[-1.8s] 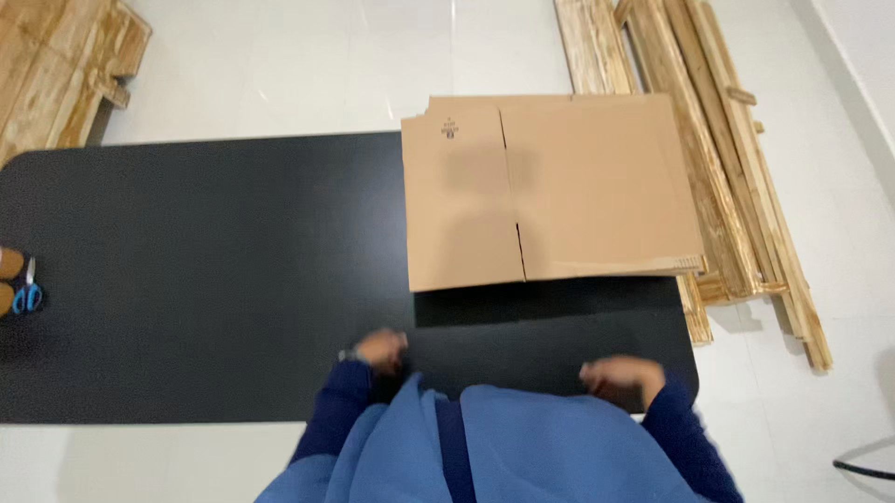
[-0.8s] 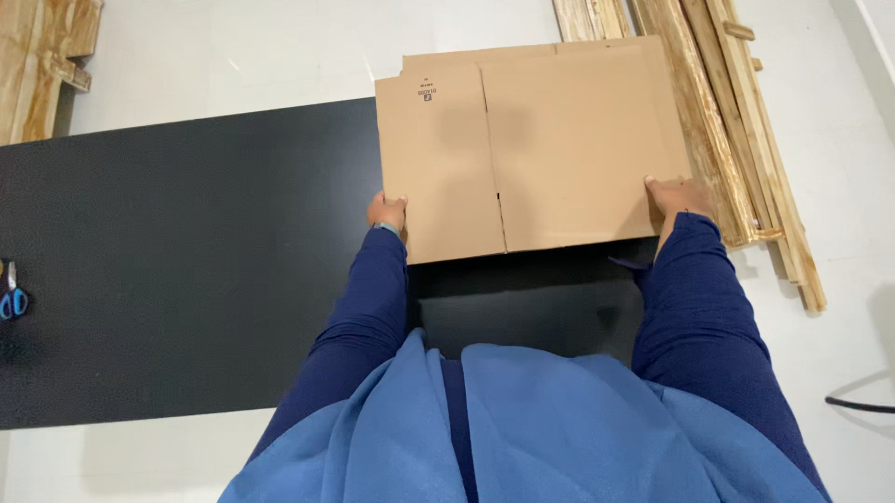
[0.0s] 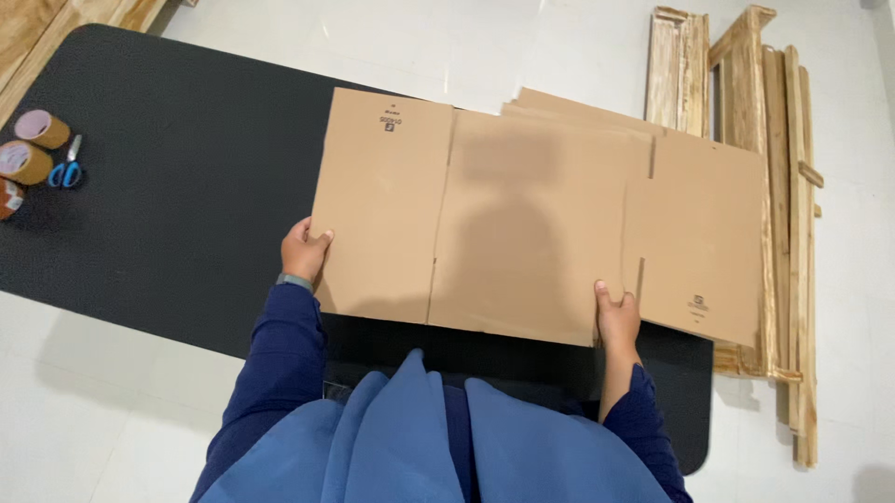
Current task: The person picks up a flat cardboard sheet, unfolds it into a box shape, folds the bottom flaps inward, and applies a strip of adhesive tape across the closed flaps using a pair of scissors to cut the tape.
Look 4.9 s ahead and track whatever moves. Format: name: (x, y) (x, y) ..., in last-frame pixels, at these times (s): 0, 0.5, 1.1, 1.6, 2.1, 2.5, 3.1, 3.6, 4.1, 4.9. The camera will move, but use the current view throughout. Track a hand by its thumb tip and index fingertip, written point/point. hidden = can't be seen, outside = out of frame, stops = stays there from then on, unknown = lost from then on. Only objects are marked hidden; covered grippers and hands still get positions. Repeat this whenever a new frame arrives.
brown cardboard box: (468, 221) (308, 208) (240, 164) (190, 180) (135, 206) outside (82, 134) (118, 138) (54, 133) (115, 156)
left hand: (332, 230)/(317, 215) (196, 234)/(186, 222) (115, 194)/(126, 187) (100, 168)/(122, 163) outside/(20, 150) outside outside/(35, 31) outside (62, 185)/(21, 144) (27, 128)/(6, 112)
right hand: (600, 282)/(612, 299) (463, 256)/(486, 274) (403, 235)/(425, 238) (324, 202)/(344, 184) (269, 202)/(288, 151) (183, 194)/(225, 161) (225, 183)/(264, 175) (244, 183)/(280, 165) (238, 193)/(256, 157) (327, 144)/(321, 130)

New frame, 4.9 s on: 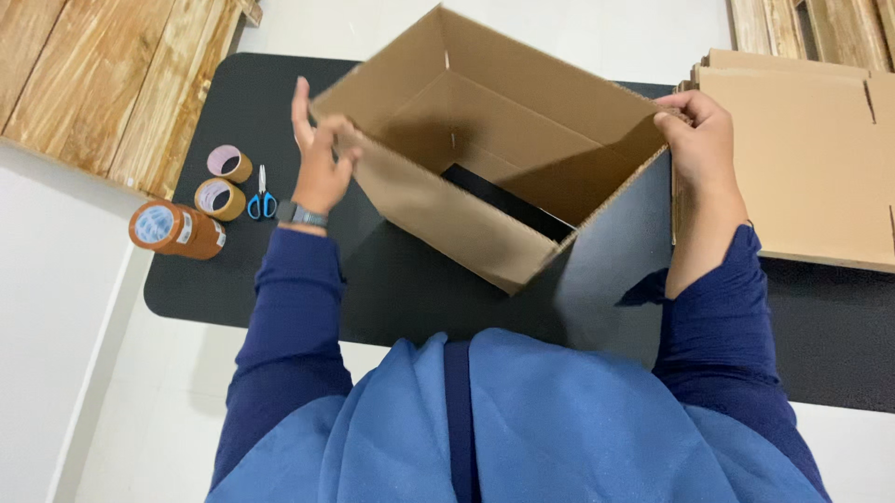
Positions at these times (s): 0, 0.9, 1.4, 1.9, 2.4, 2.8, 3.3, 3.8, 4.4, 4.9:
brown cardboard box: (492, 161) (487, 148) (485, 148) (484, 150) (490, 155) (481, 145) (488, 158) (490, 161) (505, 147) (494, 149)
left hand: (356, 150)/(351, 136) (554, 259)/(590, 244) (554, 265)/(551, 235) (521, 249)/(538, 230) (416, 136)/(404, 104) (362, 129)/(360, 84) (361, 158)/(389, 124) (369, 132)/(392, 112) (386, 137)/(410, 123) (457, 190)/(479, 145)
right hand: (655, 122)/(651, 109) (627, 79)/(631, 76) (568, 195)/(573, 146) (532, 221)/(518, 188) (547, 221)/(527, 190) (551, 206)/(527, 173) (583, 196)/(572, 174) (511, 263)/(541, 259) (498, 214)/(502, 202) (485, 217)/(486, 208)

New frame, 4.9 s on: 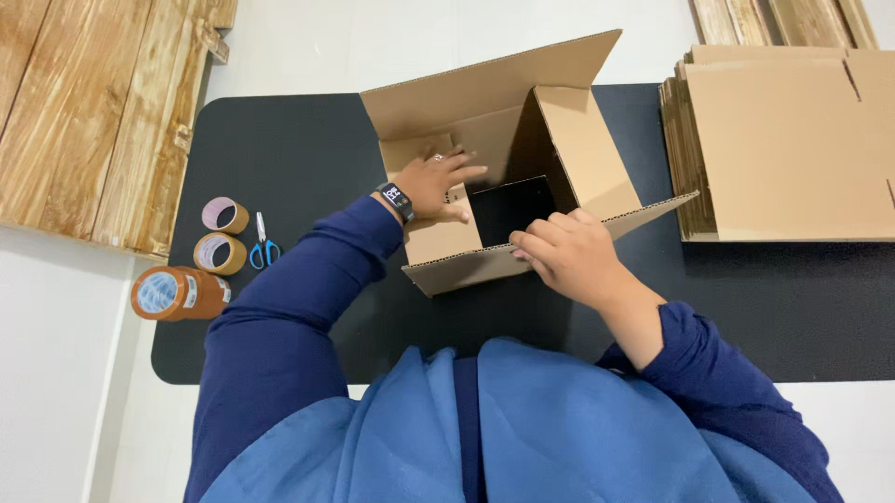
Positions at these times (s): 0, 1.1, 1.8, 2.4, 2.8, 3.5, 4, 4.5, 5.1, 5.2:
brown cardboard box: (510, 175) (494, 170) (492, 173) (491, 184) (483, 185) (450, 187) (447, 188) (454, 189) (441, 187) (439, 185)
left hand: (473, 217)/(488, 169) (425, 241)/(409, 225) (402, 197)/(350, 116) (437, 163)/(418, 132) (432, 209)/(416, 171) (399, 218)/(387, 171) (394, 215)/(376, 168) (381, 197)/(352, 162) (361, 200)/(335, 170) (358, 203)/(335, 169)
right hand: (515, 247)/(515, 238) (601, 178)/(609, 175) (582, 181)/(619, 134) (575, 190)/(617, 150) (571, 189)/(609, 146) (521, 193)/(532, 156) (495, 186)/(511, 155) (527, 180)/(538, 149) (511, 181)/(526, 151) (504, 182)/(525, 150)

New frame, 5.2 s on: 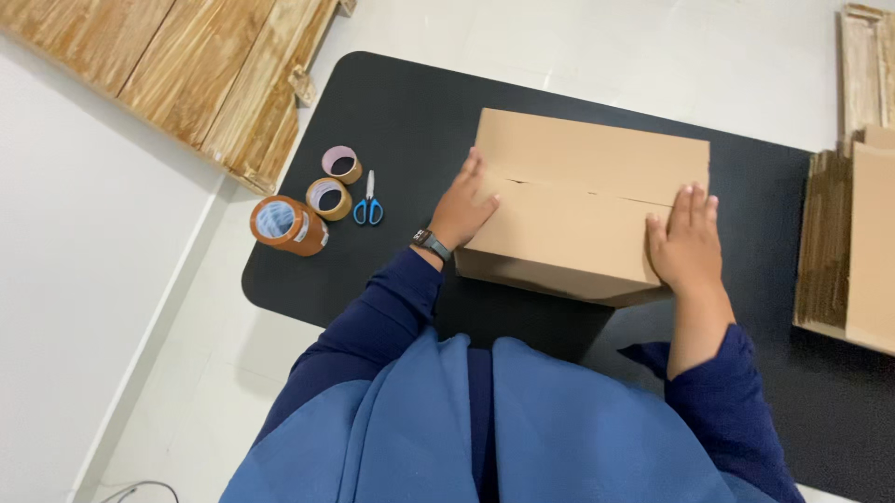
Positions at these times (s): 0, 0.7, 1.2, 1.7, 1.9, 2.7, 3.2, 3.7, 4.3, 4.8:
brown cardboard box: (585, 204) (575, 211) (573, 216) (556, 202) (541, 202) (535, 205) (524, 213) stops
tan packing tape roll: (329, 198) (329, 198) (328, 202) (344, 194) (348, 189) (487, 183) (494, 180) (508, 194) (505, 208) (512, 200)
left hand: (496, 199)/(481, 158) (349, 206)/(341, 202) (351, 196)/(344, 199) (365, 207)/(363, 208) (366, 205)/(365, 205) (476, 205)/(486, 210) (493, 215)/(493, 202) (497, 214)/(504, 190) (509, 260)/(502, 224) (508, 245)/(498, 237)
right hand: (652, 219)/(680, 193) (650, 226)/(685, 204) (649, 232)/(686, 210) (623, 218)/(658, 193) (609, 215)/(642, 188) (598, 220)/(632, 191) (499, 232)/(535, 155) (505, 231)/(545, 162) (495, 247)/(512, 199) (533, 227)/(560, 146)

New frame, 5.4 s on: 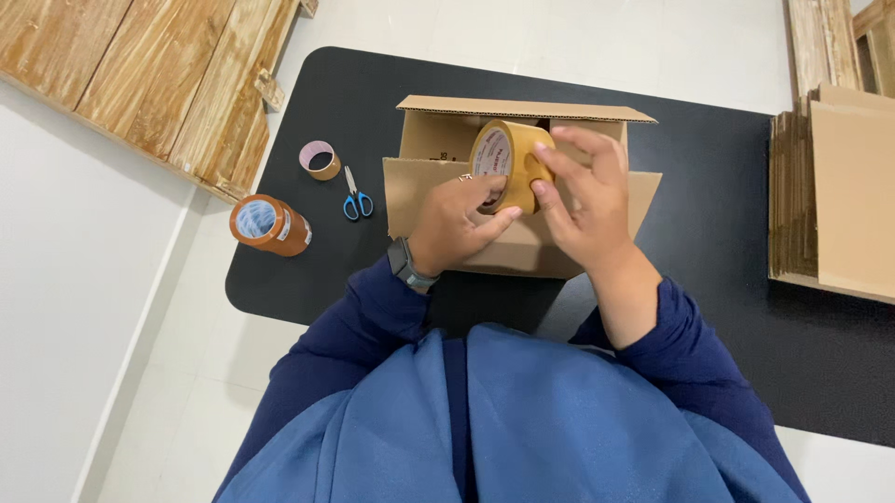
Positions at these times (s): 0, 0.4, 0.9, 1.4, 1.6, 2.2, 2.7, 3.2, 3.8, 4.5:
tan packing tape roll: (512, 166) (518, 170) (528, 170) (533, 148) (524, 153) (513, 165) stops
left hand: (520, 212)/(513, 191) (527, 216)/(517, 199) (525, 216)/(516, 194) (524, 187)/(512, 140) (522, 174)/(520, 145) (515, 182)/(509, 158) (515, 189)/(507, 165) (517, 193)/(508, 170) (520, 193)/(511, 168) (526, 193)/(519, 170)
right hand: (535, 183)/(537, 146) (536, 190)/(537, 170) (559, 198)/(583, 155) (549, 178)/(563, 143) (550, 172)/(557, 142) (534, 180)/(537, 163) (532, 183)/(536, 177) (535, 182)/(538, 172) (544, 169)/(548, 173) (538, 181)/(537, 174)

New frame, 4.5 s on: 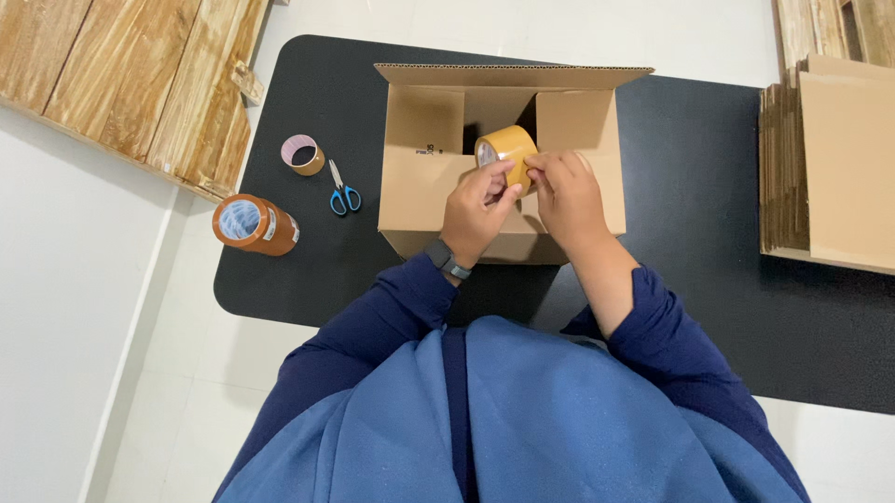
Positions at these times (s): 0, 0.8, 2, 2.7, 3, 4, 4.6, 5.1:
tan packing tape roll: (506, 159) (487, 153) (487, 168) (493, 172) (491, 171) (507, 191) (500, 200) (492, 206)
left hand: (519, 186)/(511, 162) (483, 161)/(482, 152) (479, 140)/(481, 145) (482, 152)/(487, 156) (495, 157)/(484, 129) (520, 183)/(513, 141) (500, 157)/(499, 160) (486, 154)/(499, 158)
right hand: (531, 172)/(530, 166) (495, 159)/(495, 153) (506, 166)/(502, 147) (497, 164)/(500, 156) (496, 159)/(501, 159) (520, 143)/(522, 143) (511, 163)/(527, 136) (520, 157)/(512, 161)

